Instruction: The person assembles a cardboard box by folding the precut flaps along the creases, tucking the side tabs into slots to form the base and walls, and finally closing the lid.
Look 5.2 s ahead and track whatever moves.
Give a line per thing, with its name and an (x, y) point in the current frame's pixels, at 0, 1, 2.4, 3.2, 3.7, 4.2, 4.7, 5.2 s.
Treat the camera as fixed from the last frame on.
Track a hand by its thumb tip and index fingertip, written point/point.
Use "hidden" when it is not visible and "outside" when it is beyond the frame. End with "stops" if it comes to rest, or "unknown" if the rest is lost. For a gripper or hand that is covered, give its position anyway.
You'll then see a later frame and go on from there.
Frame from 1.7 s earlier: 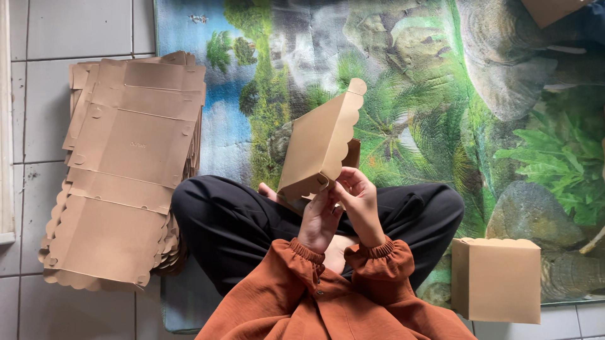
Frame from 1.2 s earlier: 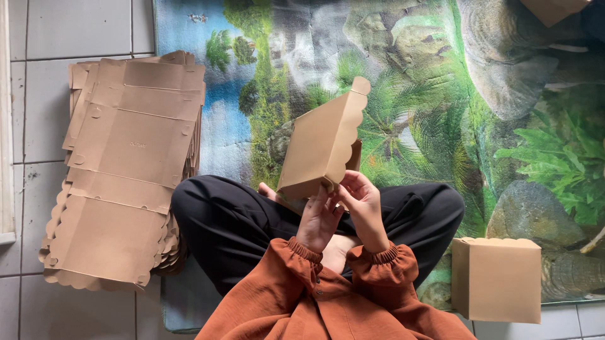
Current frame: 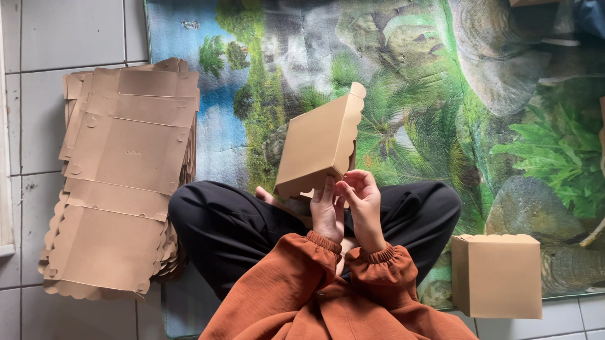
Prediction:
brown cardboard box with scalloped lid: (319, 147) (318, 150) (319, 153) (317, 145) (321, 140) (323, 145) (323, 148) (341, 142)
left hand: (337, 177)/(337, 184) (326, 186)/(327, 195) (329, 185)/(332, 197) (332, 172)/(331, 169) (317, 169)/(318, 179) (288, 167)/(290, 175) (265, 153)/(274, 156) (320, 148)/(327, 140)
right hand: (339, 182)/(349, 174) (342, 183)/(350, 180) (337, 189)/(343, 187) (352, 188)/(349, 175) (372, 178)/(370, 166) (371, 131)/(412, 85) (372, 108)/(369, 102) (382, 139)/(390, 118)

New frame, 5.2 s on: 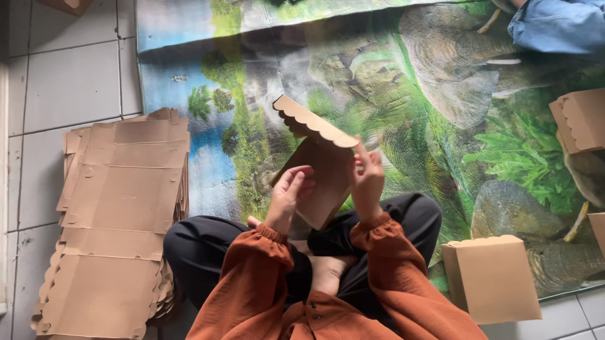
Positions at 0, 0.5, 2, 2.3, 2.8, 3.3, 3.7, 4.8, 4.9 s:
brown cardboard box with scalloped lid: (320, 165) (300, 166) (305, 173) (306, 176) stops
left hand: (301, 173)/(307, 165) (322, 190)/(303, 177) (304, 192)/(306, 193) (308, 202)/(305, 204) (317, 203)/(311, 203) (321, 201)/(317, 205) (321, 200)/(317, 205) (328, 204)/(325, 207) (324, 203)/(324, 205)
right hand: (355, 159)/(359, 139) (320, 196)/(320, 180) (321, 199)/(320, 187) (329, 193)/(328, 186) (326, 198)/(327, 193) (329, 197)/(328, 195) (331, 197)/(330, 195) (330, 197)/(329, 199) (329, 198)/(328, 200)

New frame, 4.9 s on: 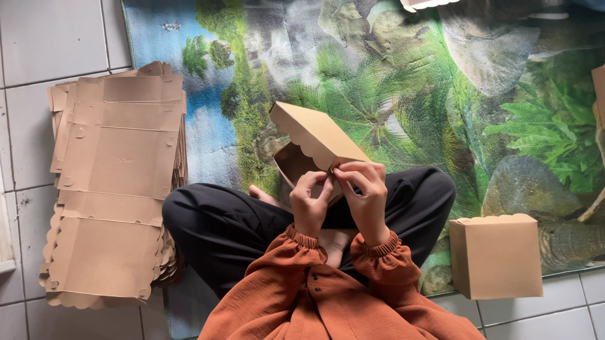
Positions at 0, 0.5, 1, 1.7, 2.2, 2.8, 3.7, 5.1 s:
left hand: (331, 176)/(331, 179) (324, 169)/(324, 173) (329, 173)/(323, 175) (323, 174)/(317, 171) (324, 165)/(318, 170) (321, 163)/(319, 170) (324, 174)/(324, 181) (254, 153)/(271, 147)
right hand: (336, 172)/(335, 174) (333, 191)/(331, 174) (339, 168)/(333, 166) (327, 166)/(325, 173) (327, 161)/(329, 170) (335, 167)/(336, 172) (338, 175)/(338, 183) (328, 199)/(329, 206)

